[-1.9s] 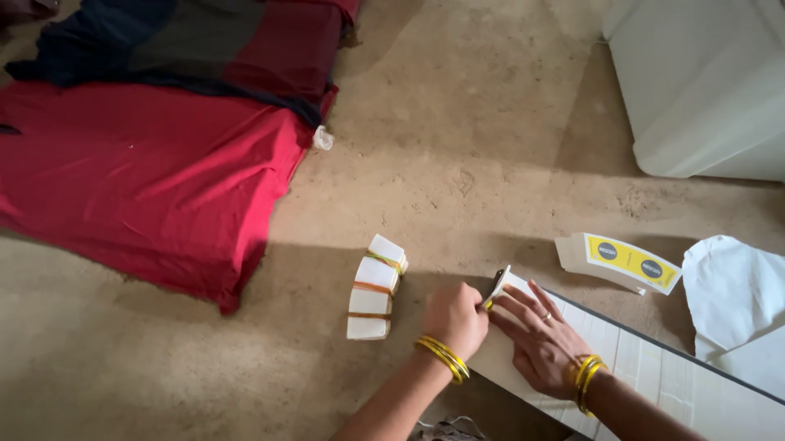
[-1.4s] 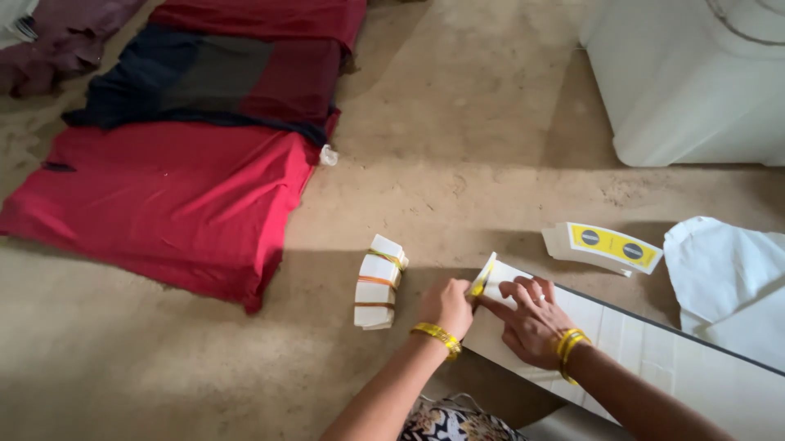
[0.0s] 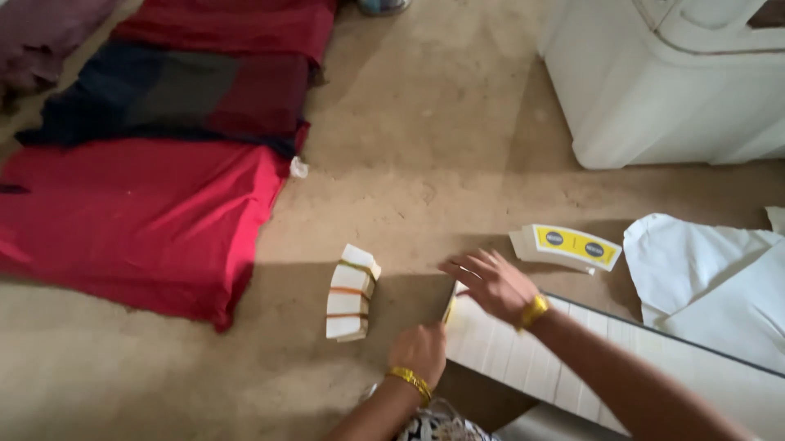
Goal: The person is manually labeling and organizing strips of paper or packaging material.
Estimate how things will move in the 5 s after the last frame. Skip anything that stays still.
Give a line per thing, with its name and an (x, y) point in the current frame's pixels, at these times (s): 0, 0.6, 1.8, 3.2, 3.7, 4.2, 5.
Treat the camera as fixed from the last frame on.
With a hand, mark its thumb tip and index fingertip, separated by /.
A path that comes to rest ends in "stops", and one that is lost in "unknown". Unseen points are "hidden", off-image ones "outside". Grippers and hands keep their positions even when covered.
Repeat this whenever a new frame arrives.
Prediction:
rubber-banded bundle of white paper blanks: (351, 293) (351, 293) (351, 293) (358, 278) (437, 242) (450, 301) (320, 289)
long white stack of paper blanks: (638, 380) (632, 383) (627, 380) (641, 376) (641, 376) (641, 376) (623, 370)
left hand: (441, 333)/(437, 342) (447, 324)/(438, 333) (443, 329)/(434, 333) (376, 295)/(342, 247) (460, 262)/(443, 211) (465, 331)/(468, 278) (442, 279)/(405, 280)
right hand: (464, 295)/(450, 272) (459, 276)/(459, 279) (455, 280)/(458, 285) unknown

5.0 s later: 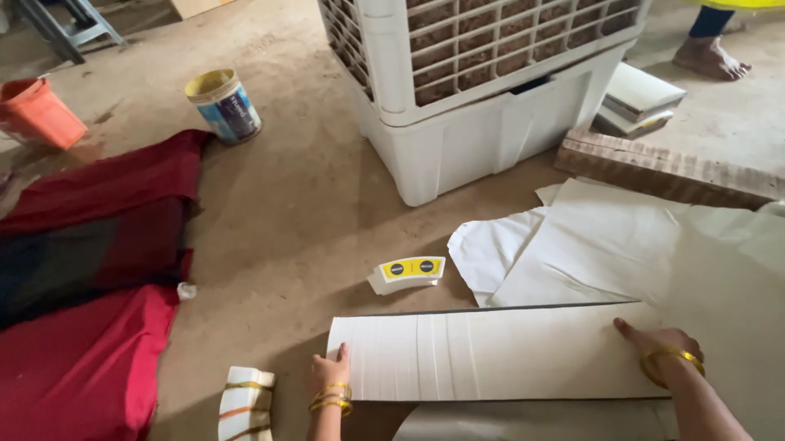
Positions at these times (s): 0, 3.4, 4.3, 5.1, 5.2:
long white stack of paper blanks: (497, 355) (503, 304) (495, 345) (508, 337) (508, 337)
left hand: (346, 344)/(318, 360) (355, 378)/(335, 377) (332, 346)/(318, 343) (418, 297)/(399, 259) (297, 350)/(264, 329)
right hand: (617, 324)/(651, 351) (622, 233)/(651, 248) (635, 327)/(638, 309) (646, 287)/(657, 282) (605, 278)/(605, 274)

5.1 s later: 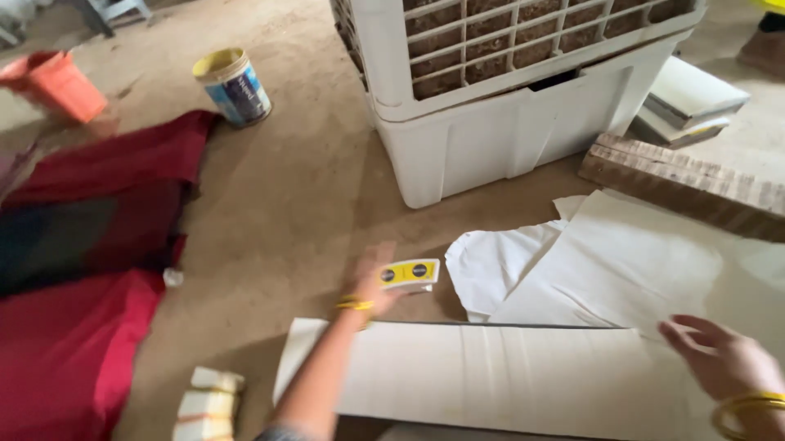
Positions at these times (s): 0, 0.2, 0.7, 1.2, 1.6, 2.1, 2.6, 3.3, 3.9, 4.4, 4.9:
rubber-banded bundle of white paper blanks: (207, 409) (207, 409) (237, 385) (296, 332) (293, 309) (365, 324) (415, 364) (531, 353) (678, 392) (698, 421) (223, 341)
long white stack of paper blanks: (472, 376) (472, 376) (472, 376) (486, 366) (492, 361) (482, 362) (470, 368) (479, 377) stops
left hand: (394, 297)/(381, 252) (257, 335)/(224, 308) (235, 364)/(205, 348) (307, 338)/(293, 299) (309, 332)/(293, 296) (371, 329)/(361, 290) (415, 365)/(406, 326) (524, 363)/(529, 327) (644, 354)/(644, 318) (680, 384)/(665, 350) (234, 335)/(221, 329)
right hand: (662, 328)/(677, 322) (610, 312)/(613, 305) (615, 331)/(616, 326) unknown

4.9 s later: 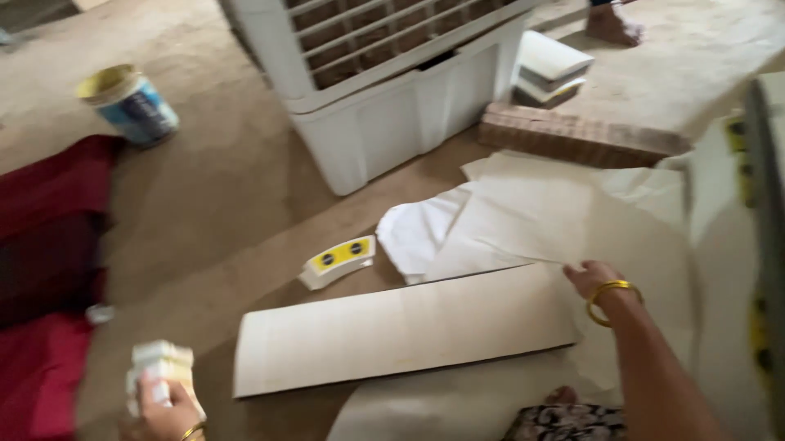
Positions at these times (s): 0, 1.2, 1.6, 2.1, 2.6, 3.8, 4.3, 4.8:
rubber-banded bundle of white paper blanks: (164, 380) (161, 427) stops
long white stack of paper blanks: (407, 331) (387, 339) (378, 373) (381, 370) (401, 354) (375, 377) stops
single yellow printed label: hidden hidden hidden hidden hidden hidden (340, 316) (306, 404)
left hand: (176, 373)/(159, 370) (228, 363)/(208, 372) (355, 344)/(336, 318) (479, 324)/(443, 293) (525, 312)/(502, 261) (349, 271)/(344, 253) (309, 329)/(323, 315) outside
right hand: (564, 269)/(581, 267) (542, 281)/(569, 268) (542, 310)/(535, 312) (527, 319)/(526, 321) (528, 318)/(527, 319) (523, 335)/(517, 333) (517, 322)/(515, 304) outside

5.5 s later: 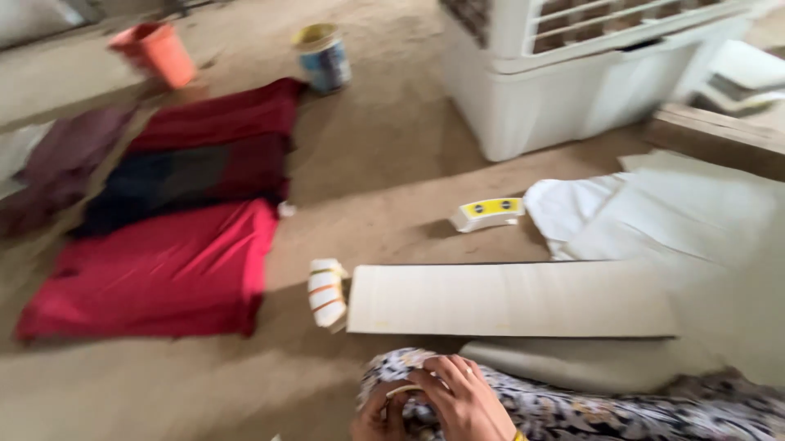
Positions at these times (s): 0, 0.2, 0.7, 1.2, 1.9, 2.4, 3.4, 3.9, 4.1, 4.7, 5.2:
long white stack of paper blanks: (509, 300) (509, 300) (509, 300) (524, 301) (551, 292) (553, 291) (553, 287) (561, 281) (579, 271) (594, 262) (588, 261)
single yellow printed label: (402, 390) (483, 321) (731, 281) (686, 305) (668, 298) (661, 298) (674, 301) (674, 300) (688, 298) (668, 307) (671, 298)
left hand: (402, 393)/(404, 383) (469, 325)/(475, 315) (674, 268)/(651, 231) (680, 277)/(652, 223) (687, 273)/(651, 221) (675, 277)/(644, 222) (679, 278)/(635, 222) (684, 277)/(636, 224) (698, 272)/(639, 222) (684, 266)/(635, 222) (673, 275)/(635, 221)
right hand: (438, 397)/(420, 371) (506, 328)/(495, 313) (725, 255)/(737, 248) (684, 281)/(690, 276) (665, 279)/(668, 277) (672, 297)/(681, 296) (689, 331)/(689, 328) (687, 320)/(686, 312) (692, 268)/(694, 264) (660, 274)/(663, 274) (684, 307)/(698, 308)

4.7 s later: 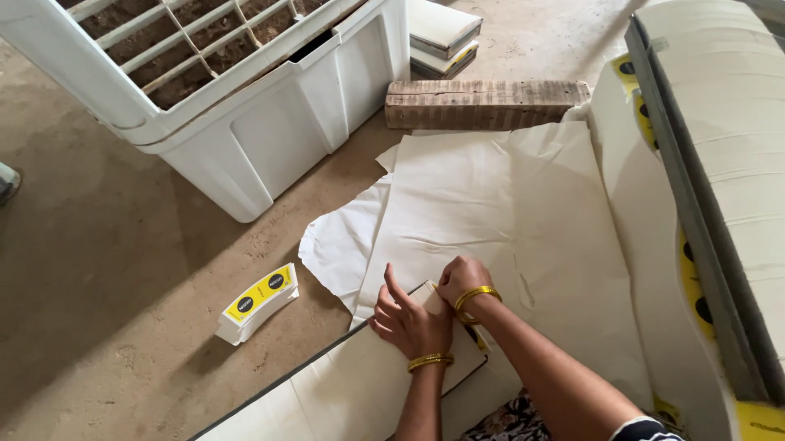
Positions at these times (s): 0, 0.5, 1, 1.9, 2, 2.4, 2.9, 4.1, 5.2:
long white stack of paper blanks: (337, 398) (322, 418) (288, 438) outside (350, 380) stops
small stack of yellow printed labels: (259, 301) (259, 301) (259, 301) (259, 301) (259, 301) (278, 266) (332, 281) stops
left hand: (448, 288)/(384, 267) (445, 300)/(383, 265) (444, 304)/(386, 267) (423, 309)/(397, 283) (362, 306)/(362, 293) (296, 273)/(275, 242) (323, 276)/(298, 256) unknown
right hand: (441, 287)/(443, 284) (471, 319)/(482, 312) (476, 325)/(480, 321) (495, 344)/(506, 338) (488, 338)/(497, 334) (466, 240)/(475, 243) (441, 262)/(443, 260) (485, 236)/(488, 238) (469, 226)/(469, 223)

